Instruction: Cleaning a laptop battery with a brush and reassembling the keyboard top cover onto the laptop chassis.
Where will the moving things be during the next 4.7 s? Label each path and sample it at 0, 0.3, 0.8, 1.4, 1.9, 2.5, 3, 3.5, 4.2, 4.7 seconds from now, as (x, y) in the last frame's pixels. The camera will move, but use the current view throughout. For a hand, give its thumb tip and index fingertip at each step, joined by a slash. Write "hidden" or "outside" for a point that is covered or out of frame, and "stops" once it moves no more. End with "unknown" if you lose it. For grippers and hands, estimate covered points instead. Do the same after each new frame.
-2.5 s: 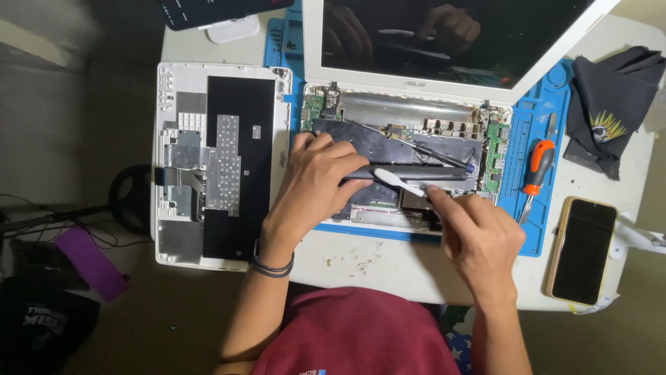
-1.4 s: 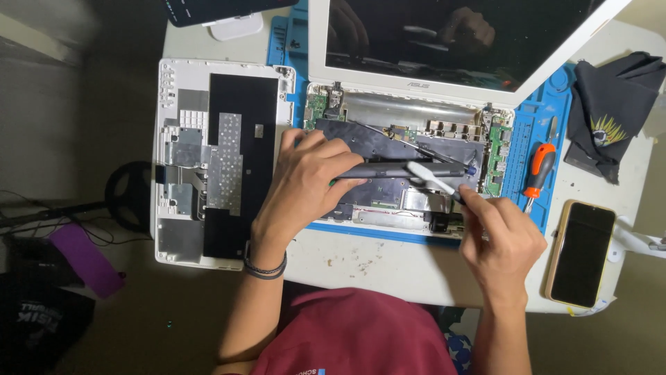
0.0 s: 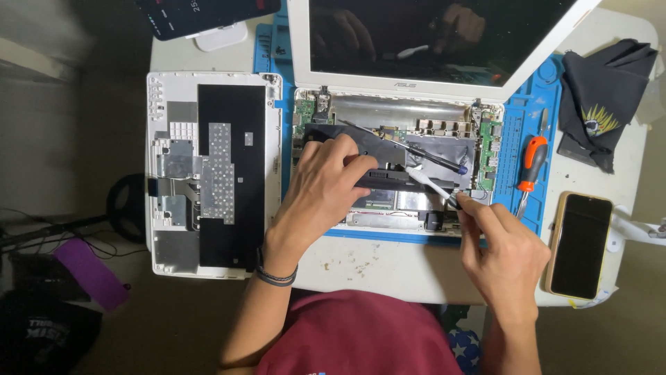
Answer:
black laptop battery: (381, 179) (379, 176) (375, 172) (408, 152) (396, 160) (393, 175) (376, 166) (376, 164) (372, 165) (375, 157)
white and black toothbrush: (450, 198) (449, 201) (457, 183) (446, 172) (498, 158) (497, 147) (444, 166) (447, 175) (475, 171) (472, 167)
left hand: (366, 192)/(371, 163) (365, 190)/(372, 162) (379, 183)/(364, 172) (389, 176)/(378, 177) (364, 178)/(366, 180) (382, 194)/(369, 190) (369, 188)/(374, 154) (371, 187)/(371, 151) (370, 188)/(368, 155) (369, 181)/(367, 147)
right hand: (466, 208)/(461, 200) (466, 212)/(461, 206) (472, 199)/(465, 187) (461, 187)/(456, 179) (512, 168)/(510, 160) (465, 164)/(463, 150) (456, 180)/(464, 157) (468, 192)/(463, 186) (491, 192)/(487, 184) (485, 185)/(480, 180)

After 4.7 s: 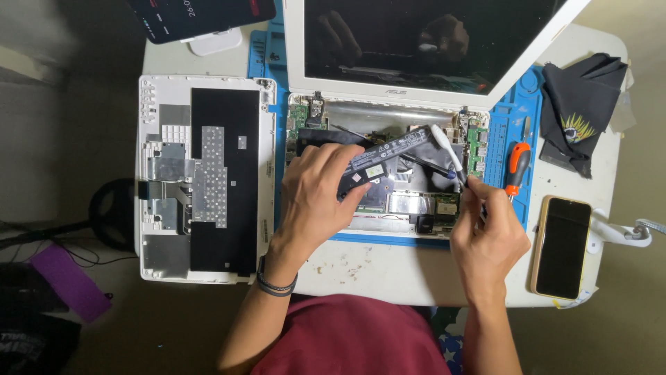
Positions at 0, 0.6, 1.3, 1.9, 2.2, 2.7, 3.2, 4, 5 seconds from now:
black laptop battery: (368, 162) (378, 156) (377, 154) (374, 151) (375, 161) (370, 160) (359, 152) (351, 149) (350, 172)
white and black toothbrush: (461, 173) (464, 177) (433, 173) (423, 175) (451, 155) (417, 170) (391, 197) (417, 198) (405, 223)
left hand: (363, 185)/(361, 153) (375, 180)/(371, 149) (366, 166)/(379, 160) (358, 162)/(373, 158) (356, 165)/(379, 171) (359, 157)/(378, 161) (335, 149)/(367, 147) (338, 158)/(360, 150) (335, 148)/(379, 155)
right hand: (474, 191)/(469, 185) (479, 193)/(473, 183) (450, 186)/(443, 178) (442, 190)/(433, 182) (466, 168)/(461, 159) (437, 181)/(429, 176) (412, 201)/(404, 199) (441, 201)/(429, 200) (422, 218)/(417, 223)

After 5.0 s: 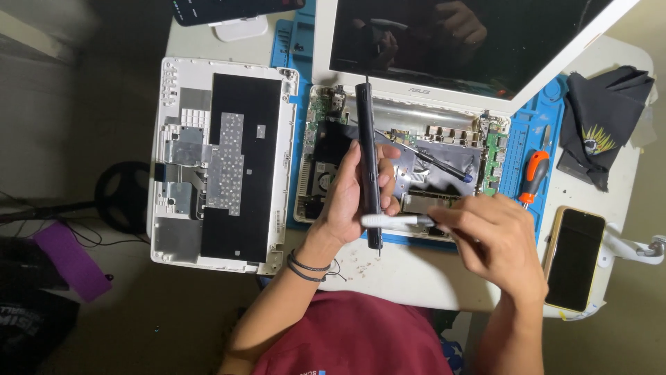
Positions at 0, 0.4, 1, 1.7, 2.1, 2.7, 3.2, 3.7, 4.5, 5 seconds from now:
black laptop battery: (369, 167) (377, 172) (371, 173) (379, 177) (376, 171) (352, 160) (369, 168) (383, 183) (381, 188) (369, 179)
white and black toothbrush: (423, 222) (426, 197) (418, 172) (428, 154) (439, 168) (433, 239) (424, 217) (419, 190) (426, 193) (403, 209)
left hand: (356, 142)/(400, 152) (363, 146)/(415, 145) (351, 148)/(400, 140) (364, 152)/(387, 156) (361, 148)/(386, 145) (329, 134)/(364, 130) (352, 138)/(396, 124) (370, 149)/(426, 136) (376, 156)/(436, 133) (362, 145)/(418, 125)
right hand: (440, 218)/(435, 223) (441, 198)/(436, 199) (438, 173)/(430, 172) (449, 161)/(440, 156) (463, 176)/(453, 175) (469, 232)/(447, 237) (433, 216)/(429, 214) (433, 192)/(428, 191) (441, 200)/(435, 198) (426, 209)/(418, 210)

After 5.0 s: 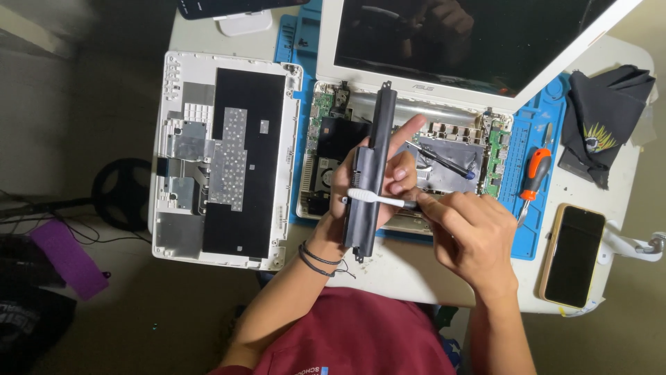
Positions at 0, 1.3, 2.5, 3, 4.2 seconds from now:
black laptop battery: (371, 174) (371, 175) (379, 172) (365, 176) (375, 191)
white and black toothbrush: (406, 204) (417, 188) (399, 178) (381, 164) (383, 163)
left hand: (365, 140)/(421, 121) (361, 142)/(403, 118) (351, 148)/(410, 115) (354, 149)/(406, 156) (375, 164)/(386, 193)
right hand: (428, 205)/(420, 205) (431, 194)/(427, 193) (416, 194)/(403, 170) (422, 165)/(388, 155) (393, 172)/(367, 153)

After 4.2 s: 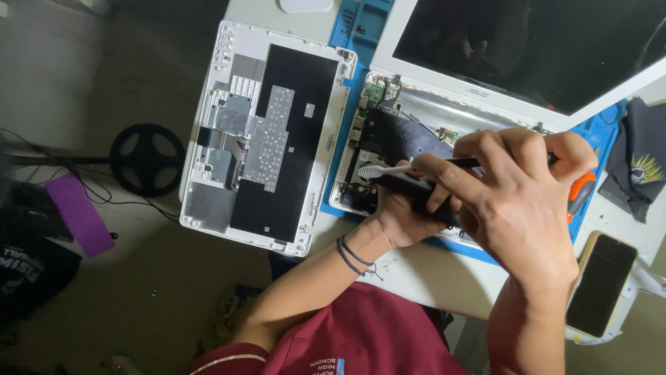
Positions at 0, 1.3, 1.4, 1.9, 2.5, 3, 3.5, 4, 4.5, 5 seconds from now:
black laptop battery: (416, 192) (415, 190) (415, 191) (415, 192) (426, 179) (424, 163) (425, 167) (424, 157) (430, 168) (394, 142)
white and black toothbrush: (442, 165) (450, 163) (430, 175) (436, 176) (528, 197) (508, 198) (511, 200) (504, 203) (513, 192) (462, 205)
left hand: (420, 164)/(428, 196) (417, 168)/(420, 198) (446, 201)/(427, 204) (439, 212)/(429, 201) (396, 138)/(405, 182) (386, 121)/(401, 168) (387, 126)/(408, 172) (377, 122)/(403, 167) (387, 128)/(412, 175) (338, 100)/(394, 158)
right hand: (452, 175)/(427, 152) (475, 168)/(438, 150) (448, 168)/(412, 156) (454, 174)/(424, 162) (548, 205)/(532, 181) (521, 217)/(525, 210) (523, 219)/(526, 219) (516, 222)/(519, 225) (529, 214)/(527, 214) (480, 219)/(486, 212)

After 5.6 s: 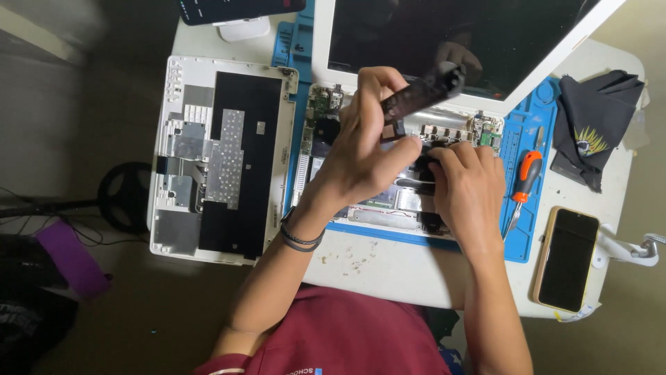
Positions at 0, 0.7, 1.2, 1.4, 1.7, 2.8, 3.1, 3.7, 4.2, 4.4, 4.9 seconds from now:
thin black precision screwdriver with blue cap: (427, 156) (431, 168) (424, 176) stops
left hand: (410, 143)/(399, 106) (411, 140)/(430, 111) (413, 142)/(426, 110) (414, 142)/(428, 110) (415, 145)/(429, 110) (421, 138)/(435, 110) (406, 126)/(433, 113) (376, 117)/(391, 94) (362, 118)/(355, 102) (379, 123)/(358, 97) (379, 126)/(360, 101)
right hand: (436, 161)/(433, 153) (448, 170)/(443, 163) (479, 150)/(485, 136) (479, 149)/(488, 132) (479, 143)/(488, 130) (486, 147)/(480, 135) (481, 141)/(482, 132) (471, 130)/(484, 121) (471, 130)/(485, 119) (469, 125)/(482, 119) (463, 125)/(474, 113)

